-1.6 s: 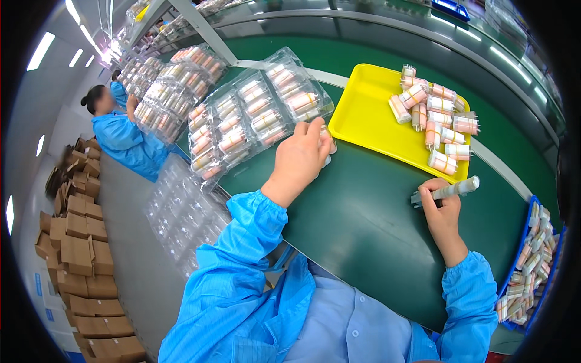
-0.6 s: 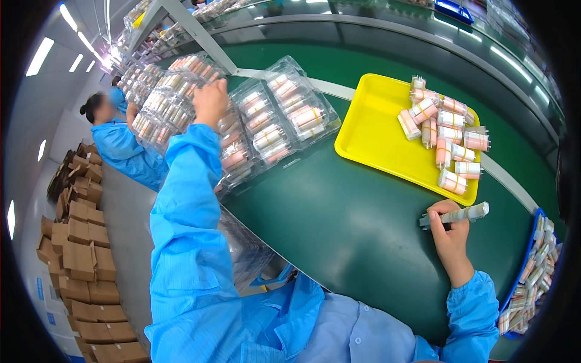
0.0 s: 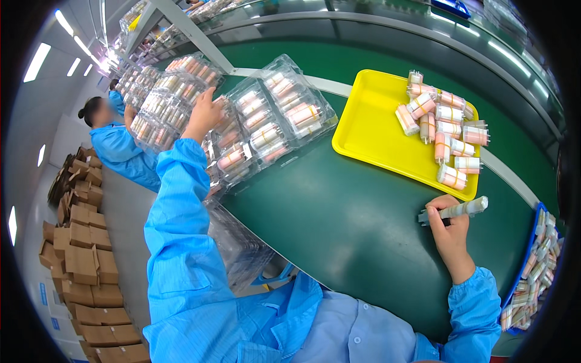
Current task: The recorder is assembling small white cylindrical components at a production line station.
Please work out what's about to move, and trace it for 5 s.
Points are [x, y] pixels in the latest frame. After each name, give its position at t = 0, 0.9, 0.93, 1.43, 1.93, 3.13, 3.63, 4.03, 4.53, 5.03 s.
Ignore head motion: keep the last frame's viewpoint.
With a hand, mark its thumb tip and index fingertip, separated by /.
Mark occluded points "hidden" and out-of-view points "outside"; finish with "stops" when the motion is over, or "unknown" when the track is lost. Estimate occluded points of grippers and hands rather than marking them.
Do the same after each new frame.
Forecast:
tape-wrapped craft knife: [455, 211] [452, 209] [453, 210] [440, 211] [435, 208] [466, 216] [467, 211] [465, 207] [475, 206] [461, 207]
banded bundle of white cylinders: [221, 109] [225, 132] [225, 132] hidden hidden hidden hidden hidden hidden hidden
banded bundle of white cylinders: [420, 105] [420, 105] [420, 105] [420, 105] [418, 102] [416, 221] [418, 215] [419, 218] [416, 216] [414, 219]
left hand: [222, 104]/[217, 91] [224, 119]/[217, 117] [222, 118]/[216, 117] [407, 121]/[398, 105] [418, 110]/[411, 88] [415, 230]/[424, 206] [413, 225]/[425, 196] [407, 232]/[426, 192] [410, 230]/[425, 194] [411, 233]/[419, 199]
right hand: [430, 209]/[433, 211] [427, 210]/[430, 211] [426, 210]/[429, 210] [417, 212]/[421, 211] [415, 213]/[419, 211] [435, 211]/[439, 210] [436, 207]/[441, 207] [434, 208]/[438, 205] [440, 205]/[442, 204] [432, 208]/[434, 206]

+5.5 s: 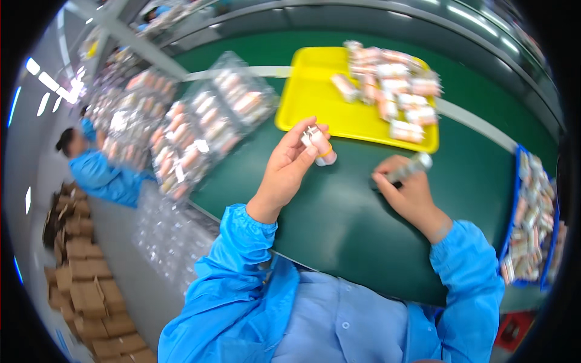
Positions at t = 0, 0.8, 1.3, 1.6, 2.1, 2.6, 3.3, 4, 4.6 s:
tape-wrapped craft knife: [402, 172] [433, 337] [428, 322] [437, 176] [414, 162] [419, 174] [428, 166] [416, 168] [414, 172]
banded bundle of white cylinders: [345, 87] [345, 87] [344, 95] [332, 107] [361, 178] [368, 183] [367, 179] [363, 176] [366, 183]
left hand: [311, 147]/[309, 118] [253, 106]/[258, 96] [344, 82]/[335, 76] [345, 118]/[335, 98] [368, 195]/[366, 168] [373, 193]/[375, 170] [362, 193]/[370, 150] [366, 190]/[368, 158] [368, 199]/[371, 163]
right hand: [379, 174]/[382, 174] outside outside [395, 185]/[386, 186] [390, 167]/[398, 166] [382, 173]/[391, 170] [389, 166]/[395, 165] [380, 168]/[386, 168] [380, 171]/[386, 170]

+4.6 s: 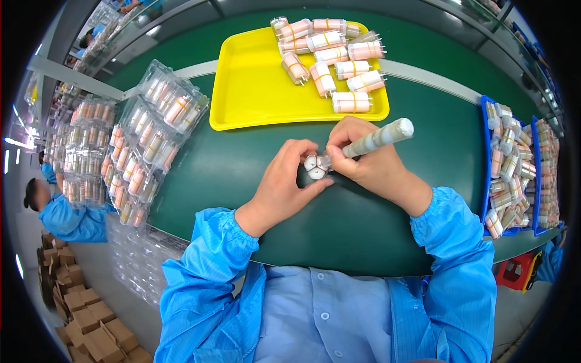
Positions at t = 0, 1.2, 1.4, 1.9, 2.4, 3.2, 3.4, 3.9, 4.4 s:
tape-wrapped craft knife: [368, 144] [377, 122] [397, 120] [377, 134] [388, 132] [383, 137] [380, 135] [377, 133] [364, 145]
banded bundle of white cylinders: [316, 166] [204, 134] stops
banded bundle of white cylinders: [322, 79] [314, 111] [321, 149] [329, 158] [332, 157] [329, 158] [329, 158] [293, 156] [195, 149]
left hand: [323, 182]/[318, 143] [313, 124]/[318, 96] [323, 163]/[326, 136] [335, 168]/[332, 142] [332, 174]/[330, 127] [330, 176]/[331, 131] [331, 176]/[330, 131] [287, 160]/[286, 127] [205, 143]/[187, 129]
right hand: [328, 150]/[335, 148] [348, 128]/[352, 130] [356, 124]/[360, 128] [342, 142]/[351, 141] [346, 138]/[355, 137] [343, 141]/[352, 140] [341, 142]/[350, 140] [343, 139]/[350, 140] [337, 154]/[346, 154]

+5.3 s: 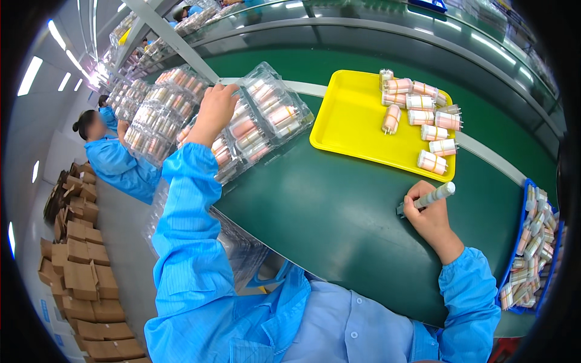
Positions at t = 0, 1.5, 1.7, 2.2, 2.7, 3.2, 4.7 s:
tape-wrapped craft knife: [428, 199] [451, 203] [437, 210] [442, 201] [438, 202] [445, 197] [447, 188]
banded bundle of white cylinders: [391, 119] [391, 206] [393, 208] [395, 205] [395, 207] [396, 204] [391, 199]
left hand: [238, 99]/[238, 88] [390, 217]/[396, 181] [391, 217]/[399, 181] [393, 216]/[401, 185] [394, 216]/[402, 187] [390, 219]/[399, 183] [388, 216]/[391, 183]
right hand: [406, 200]/[411, 203] [415, 194]/[422, 197] [408, 200]/[418, 200] [409, 198]/[418, 199] [406, 199]/[415, 200] [412, 194]/[420, 195] [415, 186]/[421, 187]

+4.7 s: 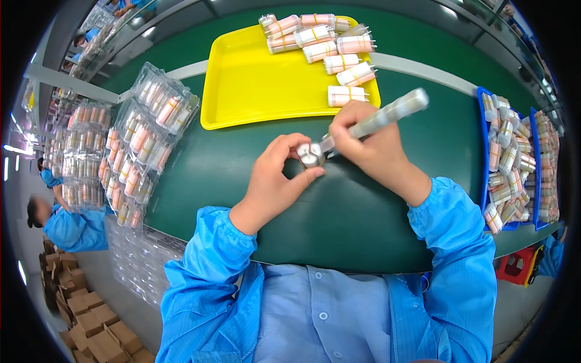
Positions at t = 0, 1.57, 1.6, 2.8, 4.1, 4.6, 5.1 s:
tape-wrapped craft knife: [374, 122] [358, 142] [358, 143] [336, 139] [373, 131] [380, 125] [385, 107]
banded bundle of white cylinders: [310, 154] [103, 121] [103, 118] hidden hidden hidden hidden
banded bundle of white cylinders: [283, 26] [283, 26] [283, 26] [268, 56] [320, 156] stops
left hand: [315, 173]/[305, 136] [112, 120]/[104, 108] [110, 118]/[101, 107] [264, 64]/[253, 49] [327, 174]/[320, 124] [321, 173]/[323, 127] [316, 168]/[321, 130]
right hand: [331, 131]/[339, 130] [333, 154]/[342, 154] [333, 153]/[341, 153] [319, 157]/[326, 151] [332, 140]/[342, 137] [334, 135]/[345, 132] [348, 116]/[353, 120]

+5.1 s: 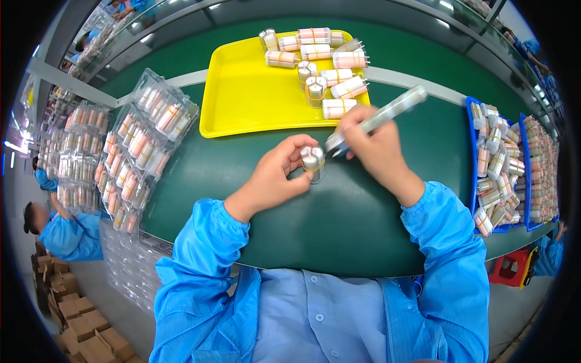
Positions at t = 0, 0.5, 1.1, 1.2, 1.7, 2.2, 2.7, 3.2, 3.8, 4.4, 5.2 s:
tape-wrapped craft knife: [377, 119] [359, 147] [360, 105] [354, 93] [369, 82] [360, 146] [353, 71] [374, 193] [367, 100] [325, 85] [365, 30]
banded bundle of white cylinders: [313, 161] [121, 88] hidden hidden hidden hidden hidden hidden hidden hidden hidden
banded bundle of white cylinders: [315, 91] [315, 91] [315, 91] [315, 91] [306, 83] [315, 179] stops
banded bundle of white cylinders: [307, 73] [307, 73] [307, 73] [307, 73] [294, 81] [293, 124] [292, 172] stops
banded bundle of white cylinders: [349, 88] [349, 88] [349, 88] [350, 87] [354, 84] [346, 170] stops
banded bundle of white cylinders: [337, 77] [337, 77] [337, 77] [337, 77] [337, 77] [337, 77] [337, 76] [377, 176] [357, 209] stops
banded bundle of white cylinders: [340, 109] [340, 109] [340, 109] [340, 109] [340, 109] [340, 109] [347, 106] [242, 169] [279, 206] stops
banded bundle of white cylinders: [281, 59] [281, 59] [281, 59] [281, 59] [281, 59] [281, 59] [281, 59] [281, 59] [281, 59] [260, 58] [253, 180]
left hand: [310, 176]/[316, 140] [131, 91]/[121, 80] [194, 67]/[196, 50] [271, 81]/[281, 53] [312, 100]/[312, 74] [314, 148]/[308, 121] [344, 112]/[349, 90] [245, 183]/[245, 157] [259, 84]/[264, 67] [259, 68]/[253, 46] [279, 39]/[284, 22]
right hand: [341, 127]/[346, 131] [337, 147]/[343, 149] [372, 103]/[358, 81] [368, 101]/[354, 78] [370, 92]/[363, 73] [371, 134]/[360, 111] [367, 78]/[356, 62] [388, 184]/[385, 166] [374, 109]/[365, 86] [349, 83]/[333, 71] [372, 49]/[369, 31]

